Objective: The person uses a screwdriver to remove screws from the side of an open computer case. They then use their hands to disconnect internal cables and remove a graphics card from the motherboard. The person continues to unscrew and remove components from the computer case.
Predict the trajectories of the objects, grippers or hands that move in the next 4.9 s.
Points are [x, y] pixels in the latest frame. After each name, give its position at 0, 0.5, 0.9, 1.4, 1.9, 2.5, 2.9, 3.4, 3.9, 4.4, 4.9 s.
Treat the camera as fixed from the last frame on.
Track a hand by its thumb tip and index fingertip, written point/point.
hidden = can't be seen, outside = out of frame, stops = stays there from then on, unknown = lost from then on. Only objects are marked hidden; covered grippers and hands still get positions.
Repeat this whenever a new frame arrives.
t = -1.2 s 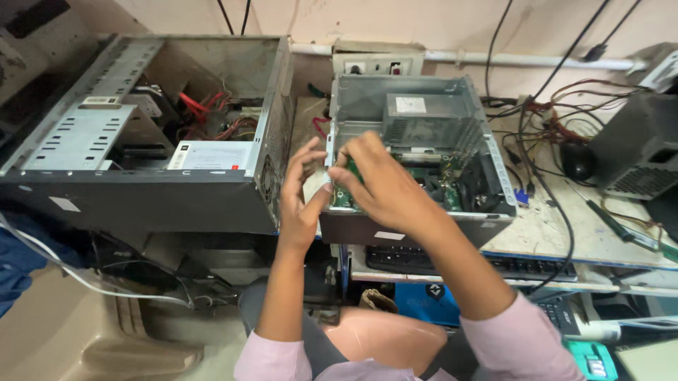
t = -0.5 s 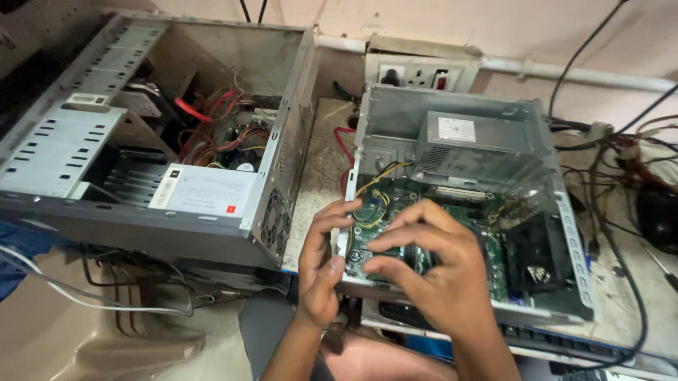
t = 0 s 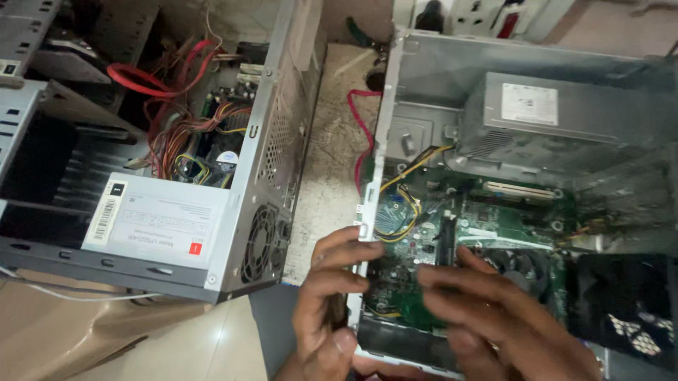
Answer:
green-handled screwdriver: [426, 298] [424, 305] [452, 314] outside hidden outside outside outside outside stops
left hand: [347, 330]/[364, 288] [347, 328]/[363, 286] [346, 323]/[360, 283] [350, 352]/[366, 278] outside outside [628, 347]/outside outside [336, 236]/[348, 214] [343, 240]/[354, 225] [348, 242]/[351, 223]
right hand: [434, 333]/[428, 300] [425, 357]/[424, 326] [524, 340]/[500, 305] outside/[661, 357] unknown

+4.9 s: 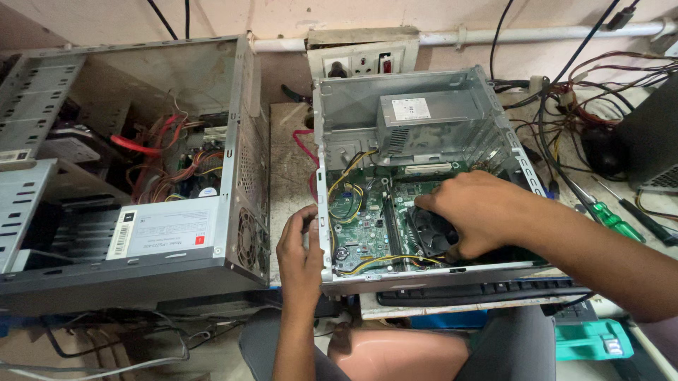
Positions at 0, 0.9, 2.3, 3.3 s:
left hand: [315, 221]/[316, 211] [296, 217]/[299, 208] [453, 260]/[443, 200] [451, 259]/[450, 197]
right hand: [457, 254]/[425, 208] [597, 159]/[588, 170] [536, 207]/[532, 207] [537, 208]/[536, 210]

